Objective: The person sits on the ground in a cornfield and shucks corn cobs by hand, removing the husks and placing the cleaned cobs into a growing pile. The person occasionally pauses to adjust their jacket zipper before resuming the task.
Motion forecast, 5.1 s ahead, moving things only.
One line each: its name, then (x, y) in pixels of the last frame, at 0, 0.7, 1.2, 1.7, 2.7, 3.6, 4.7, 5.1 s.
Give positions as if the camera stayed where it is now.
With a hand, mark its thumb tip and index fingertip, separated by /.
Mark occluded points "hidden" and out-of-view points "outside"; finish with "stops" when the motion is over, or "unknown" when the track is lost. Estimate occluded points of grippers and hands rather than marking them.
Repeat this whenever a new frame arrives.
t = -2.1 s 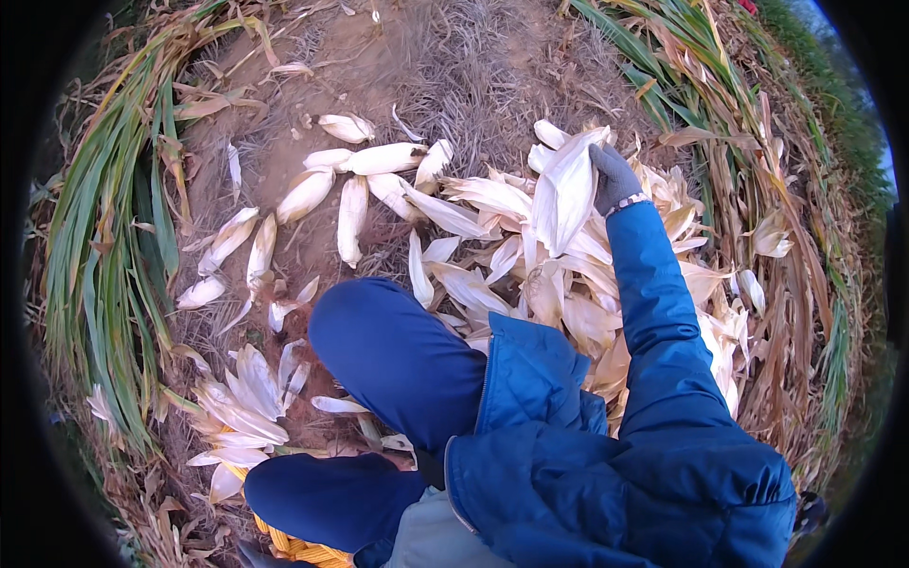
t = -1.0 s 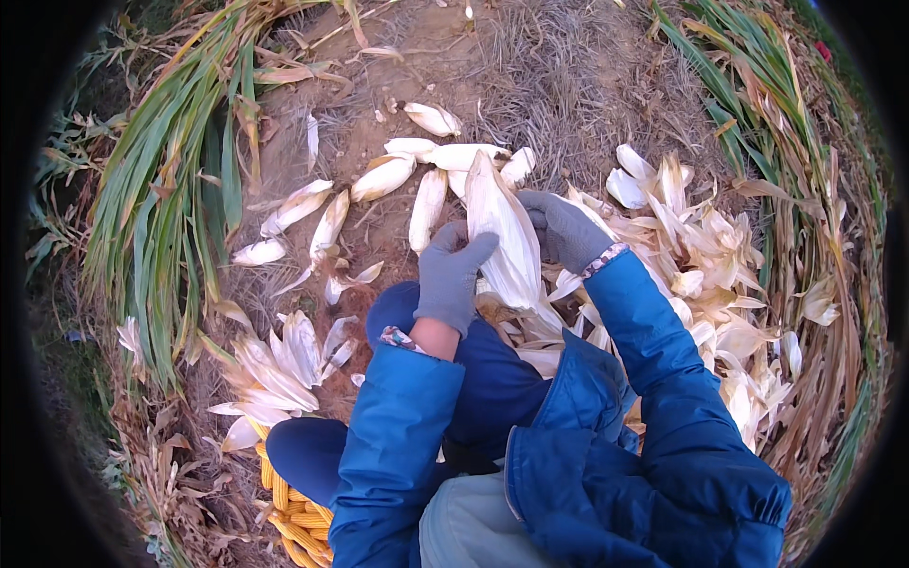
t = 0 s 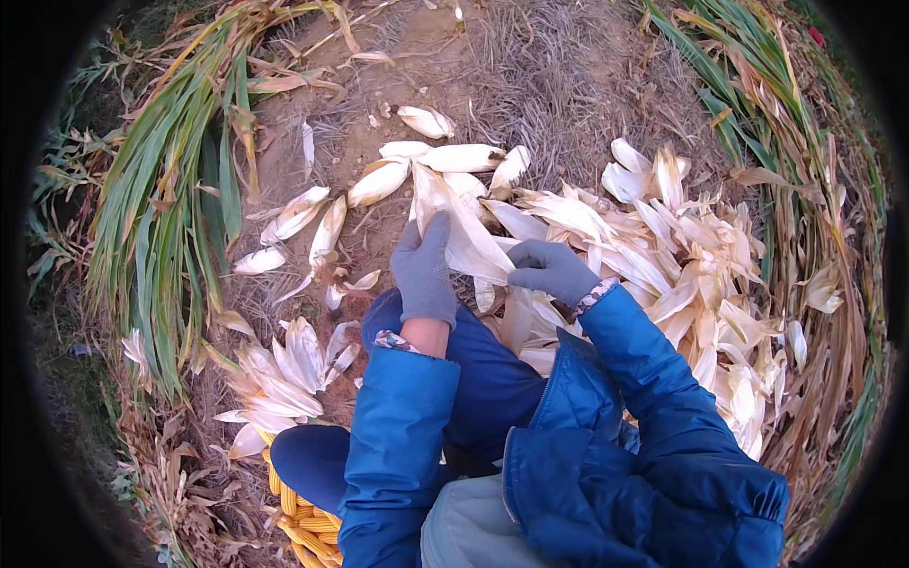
broad pale corn husk leaf: (460, 230) (490, 196) (502, 224) (490, 201) (557, 170) (556, 178) hidden hidden
ear of corn in white husk: (508, 170) (508, 170) (508, 170) (508, 170) (508, 170) (508, 170) (506, 160) (446, 167)
left hand: (444, 217)/(439, 206) (404, 221)/(420, 225) (415, 220)/(420, 222) (413, 223)/(414, 221) (432, 219)/(440, 220) (448, 220)/(461, 223) (463, 217)/(475, 223) (447, 209)/(435, 206)
right hand: (512, 275)/(509, 264) (541, 222)/(536, 230) (553, 227)/(551, 231) (560, 204)/(554, 209) (617, 161)/(623, 155) (497, 200)/(492, 195) (498, 175)/(499, 165) (456, 152)/(459, 146)

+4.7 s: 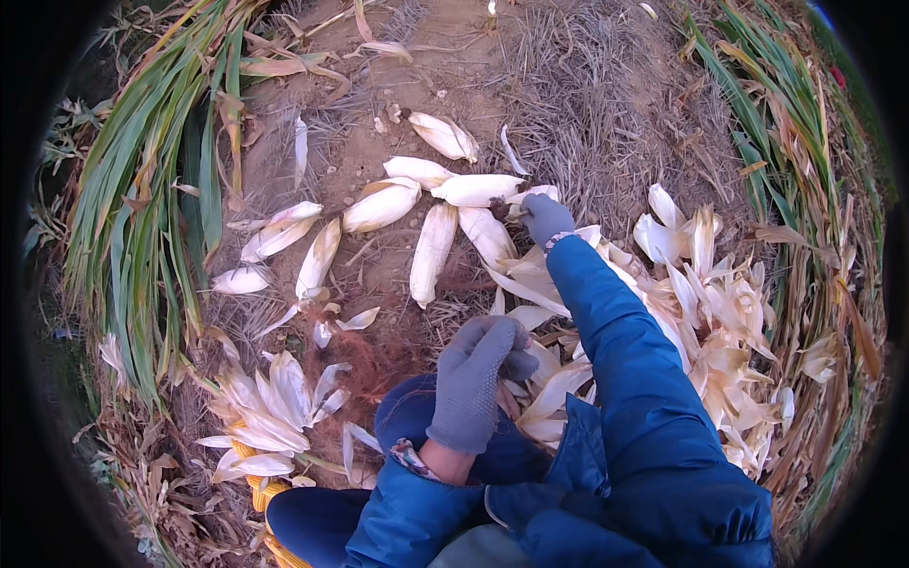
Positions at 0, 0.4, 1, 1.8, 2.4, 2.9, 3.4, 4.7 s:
ear of corn in white husk: (533, 200) (475, 230) (261, 449) (231, 496) (250, 496) (266, 481) (241, 492) (214, 442)
smooth cream corn husk leaf: hidden hidden (270, 446) (238, 403) (307, 381) (254, 393) (271, 345) hidden
left hand: (501, 327)/(513, 327) (482, 314)/(461, 293) (241, 430)/(237, 382) (201, 488)/(199, 467) (221, 474)/(223, 460) (239, 450)/(249, 439) (203, 465)/(210, 453) (179, 447)/(189, 424)
right hand: (521, 217)/(524, 204) (491, 212)/(494, 201) (218, 392)/(230, 379) (251, 332)/(240, 330) (301, 329)/(294, 323) (256, 352)/(251, 345) (277, 318)/(276, 313) (261, 445)/(223, 404)

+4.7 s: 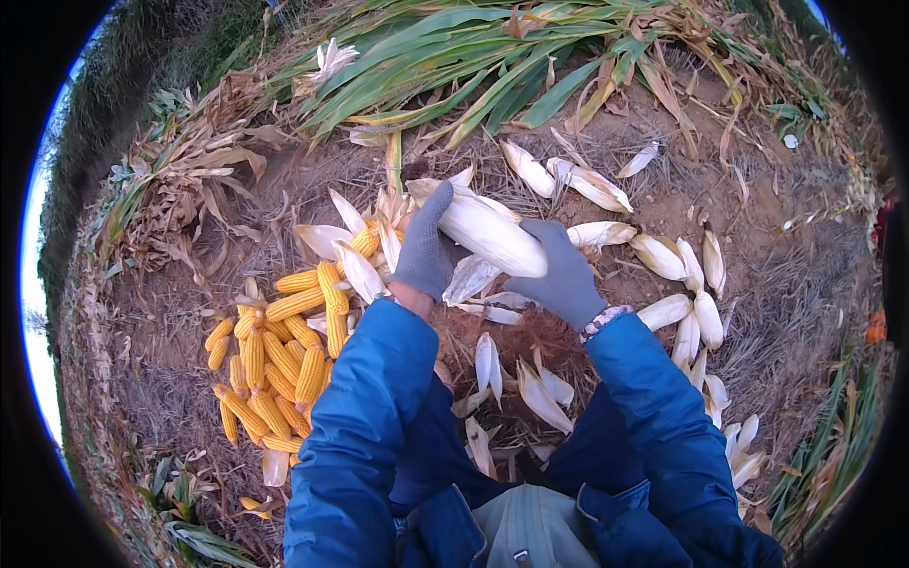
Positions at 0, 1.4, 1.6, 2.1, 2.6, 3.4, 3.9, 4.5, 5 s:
ear of corn in white husk: (483, 231) (552, 184) (555, 184) (559, 182) (586, 183) (597, 182) (582, 175) (580, 180) (573, 181)
left hand: (435, 185)/(459, 188) (548, 222)/(542, 225) (546, 223)/(542, 223) (542, 228)/(538, 229) (568, 239)/(557, 245) (573, 237)/(567, 240) (564, 241)/(563, 244) (563, 226)/(560, 236) (556, 232)/(554, 236)
right hand: (511, 285)/(526, 227) (564, 227)/(567, 194) (565, 226)/(570, 193) (569, 222)/(577, 189) (589, 208)/(591, 187) (599, 202)/(602, 185) (577, 209)/(601, 181) (588, 208)/(585, 187) (590, 209)/(585, 185)

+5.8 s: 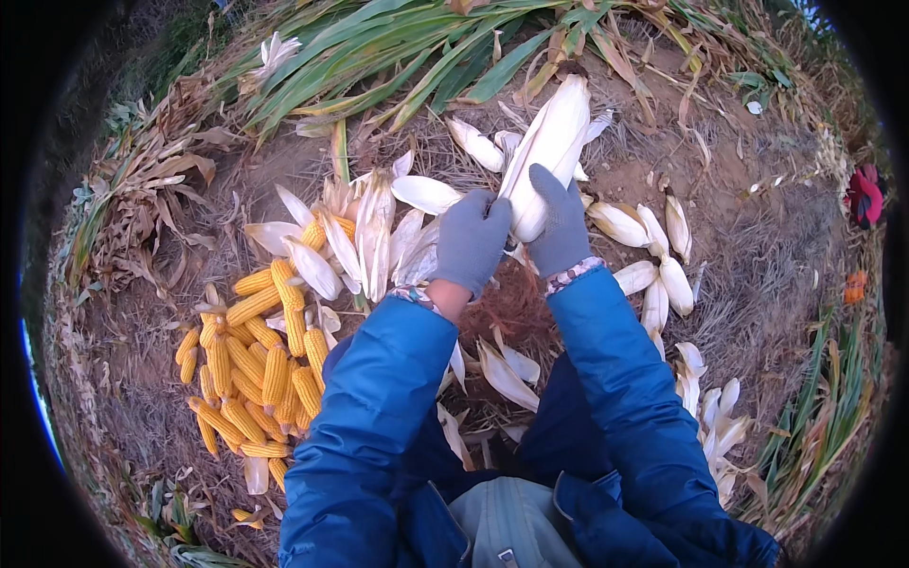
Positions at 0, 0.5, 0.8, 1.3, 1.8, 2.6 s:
ear of corn in white husk: (548, 156) (553, 151) (571, 150) stops
left hand: (498, 201)/(497, 203) (501, 200)/(505, 207) (520, 206)/(518, 208) (517, 221)/(515, 222) (515, 221)/(515, 222) (528, 224)/(520, 226)
right hand: (536, 170)/(535, 153) (546, 169)/(541, 150) (564, 163)/(562, 145) (546, 169)/(559, 147) (563, 166)/(550, 149) (568, 163)/(555, 148)

